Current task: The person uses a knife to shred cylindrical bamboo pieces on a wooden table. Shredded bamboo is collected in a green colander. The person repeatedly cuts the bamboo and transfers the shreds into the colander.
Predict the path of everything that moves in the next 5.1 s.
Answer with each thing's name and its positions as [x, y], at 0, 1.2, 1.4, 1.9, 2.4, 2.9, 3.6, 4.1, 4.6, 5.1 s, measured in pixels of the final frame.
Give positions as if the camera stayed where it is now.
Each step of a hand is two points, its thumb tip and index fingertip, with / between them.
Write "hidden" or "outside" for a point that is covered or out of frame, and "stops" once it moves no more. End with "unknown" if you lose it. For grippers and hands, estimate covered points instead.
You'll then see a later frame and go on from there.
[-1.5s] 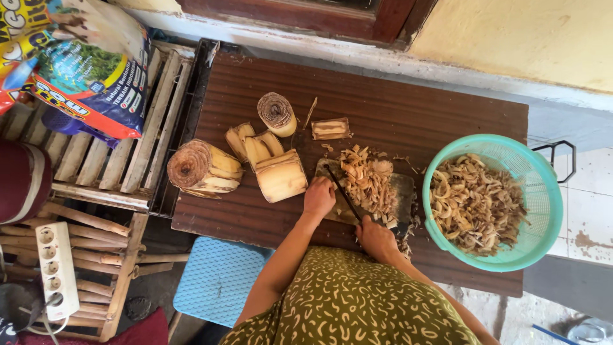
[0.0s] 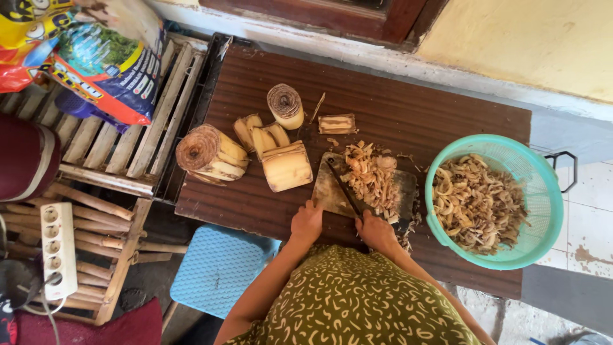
dark-bladed knife: [348, 194] [347, 184] [344, 178] [344, 180] [344, 177] [350, 192] [349, 193] [353, 196] [349, 194] [354, 202]
left hand: [317, 222]/[319, 205] [342, 186]/[341, 182] [339, 185]/[340, 177] [338, 180]/[338, 180] [338, 186]/[339, 183] [337, 189]/[339, 189] [338, 187]/[338, 190] stops
right hand: [357, 219]/[367, 220] [352, 206]/[362, 207] [351, 198]/[361, 195] [352, 198]/[362, 197] [349, 197]/[359, 194] [360, 209]/[364, 209] [356, 212]/[366, 209] [364, 223]/[374, 223] [357, 218]/[367, 219] [368, 226]/[378, 227]

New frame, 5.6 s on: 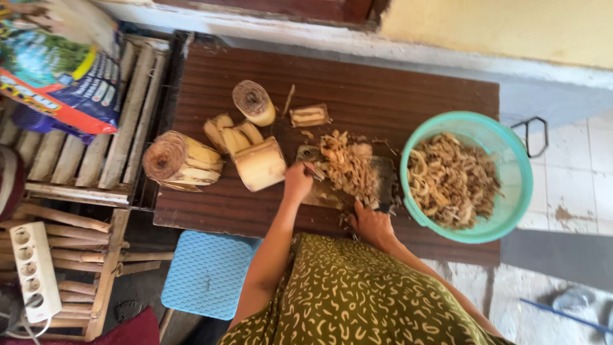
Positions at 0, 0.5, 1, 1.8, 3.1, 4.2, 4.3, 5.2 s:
dark-bladed knife: [343, 203] [363, 214] stops
pile of bamboo shreds: [349, 169] [363, 165] [368, 168] [403, 169] [474, 190] [469, 181] stops
handful of bamboo shreds: hidden hidden hidden [333, 171] [333, 171] [364, 176] [364, 176] [388, 174]
left hand: [310, 171]/[314, 167] [361, 187]/[354, 144] [352, 191]/[370, 161] [393, 176]/[405, 160] [463, 199]/[481, 185] [362, 178]/[370, 163] [366, 185]/[369, 164] [391, 178]/[398, 163]
right hand: [354, 217]/[362, 207] [366, 198]/[390, 175] [363, 194]/[375, 165] [402, 184]/[409, 163] [482, 205]/[489, 191] [372, 181]/[376, 164] [371, 186]/[377, 165] [401, 178]/[400, 166]

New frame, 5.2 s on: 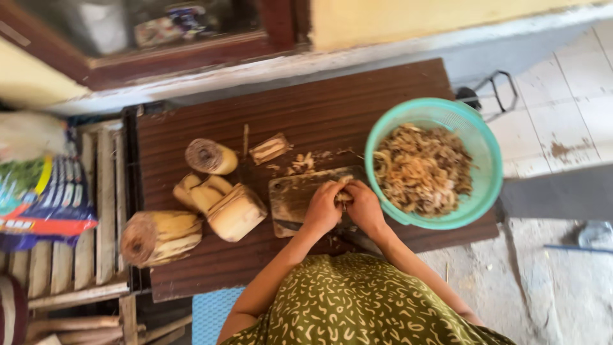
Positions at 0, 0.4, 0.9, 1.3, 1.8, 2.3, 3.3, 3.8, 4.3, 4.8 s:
handful of bamboo shreds: [343, 194] [398, 195] [419, 183] [416, 176] hidden hidden hidden hidden hidden hidden
small bunch of bamboo scraps: [304, 163] [304, 163] [304, 163] [304, 163] [302, 173] [311, 174] [421, 177] [420, 175] [418, 171] [406, 170]
left hand: [340, 202]/[342, 184] [403, 203]/[414, 186] [422, 200]/[434, 172] [413, 202]/[423, 170] [298, 185]/[288, 161] [301, 178]/[302, 174] [420, 187]/[428, 177] [408, 194]/[433, 169] [408, 183]/[427, 164] [411, 187]/[410, 162]
right hand: [350, 199]/[344, 187] [407, 205]/[410, 188] [431, 192]/[441, 175] [420, 190]/[431, 168] [314, 183]/[317, 164] [307, 173]/[304, 169] [429, 195]/[431, 178] [428, 198]/[435, 174] [433, 187]/[433, 169] [418, 181]/[415, 167]

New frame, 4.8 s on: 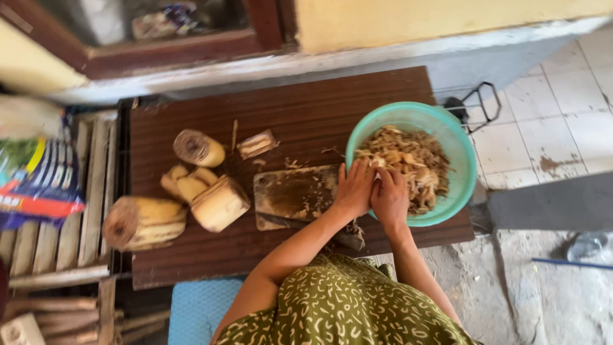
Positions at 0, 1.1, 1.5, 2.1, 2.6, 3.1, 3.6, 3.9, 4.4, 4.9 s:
dark-bladed knife: [311, 228] [311, 228] [311, 228] [311, 228] [311, 228] [311, 228] [311, 228] [320, 224] [322, 228] [314, 195]
curved pale bamboo slab: [175, 180] [175, 186] [176, 178] [224, 165] [294, 195] [291, 193] [278, 178] [278, 176] [276, 173] [267, 177]
narrow pale bamboo slabs: [196, 184] [196, 184] [196, 186] [234, 173] [300, 195] [304, 200] [282, 184] [284, 180] [285, 178] [294, 202]
left hand: [376, 185]/[375, 161] [189, 187]/[162, 175] [176, 184]/[151, 173] [204, 164]/[207, 156] [278, 178]/[286, 180] [280, 181]/[273, 174] [278, 183]/[267, 163] [290, 180]/[268, 162] [286, 189]/[263, 160] [296, 213]/[287, 193]
right hand: [379, 179]/[377, 166] [202, 207]/[197, 190] [194, 193]/[204, 174] [236, 166]/[235, 156] [300, 190]/[301, 182] [309, 221]/[315, 203] [326, 231]/[328, 217] [322, 231]/[323, 218] [329, 233]/[335, 227] [324, 213]/[329, 212]

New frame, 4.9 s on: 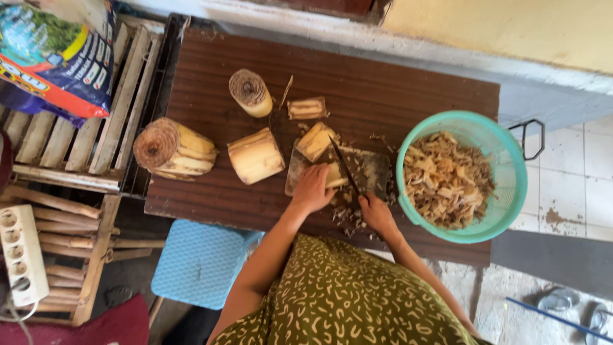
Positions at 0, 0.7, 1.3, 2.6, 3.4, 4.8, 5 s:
dark-bladed knife: [350, 176] [354, 181] [351, 180] [343, 175] [343, 171] [336, 167] [336, 166]
narrow pale bamboo slabs: [331, 176] [328, 177] [324, 169] [325, 178] [321, 176] stops
left hand: [332, 188]/[329, 166] [333, 197]/[329, 181] [328, 164]/[326, 164] [328, 179]/[334, 173] [328, 179]/[330, 174] [326, 175]/[328, 172] [325, 174]/[327, 171]
right hand: [361, 197]/[363, 197] [360, 204]/[363, 204] [357, 201]/[360, 205] [350, 195]/[356, 199] [346, 193]/[352, 197] [340, 189]/[347, 194] [339, 186]/[347, 191]

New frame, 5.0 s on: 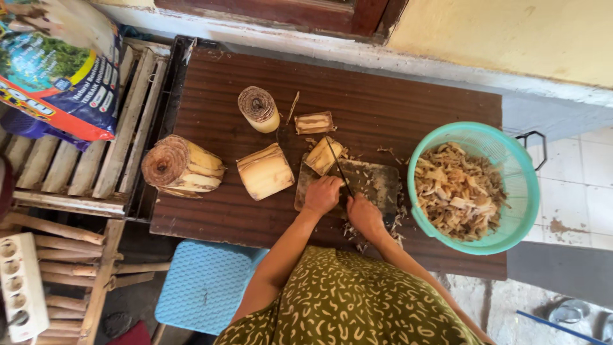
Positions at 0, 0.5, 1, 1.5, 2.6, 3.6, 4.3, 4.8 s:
dark-bladed knife: [343, 176] [346, 184] [360, 200] [352, 192] [346, 182] [345, 184] [359, 205] [367, 203]
right hand: [350, 197]/[358, 201] [352, 203]/[361, 208] [374, 223]/[383, 227] [361, 213]/[367, 218] [358, 203]/[365, 206] [356, 208]/[362, 207] [374, 232]/[381, 229] [380, 233]/[385, 226]

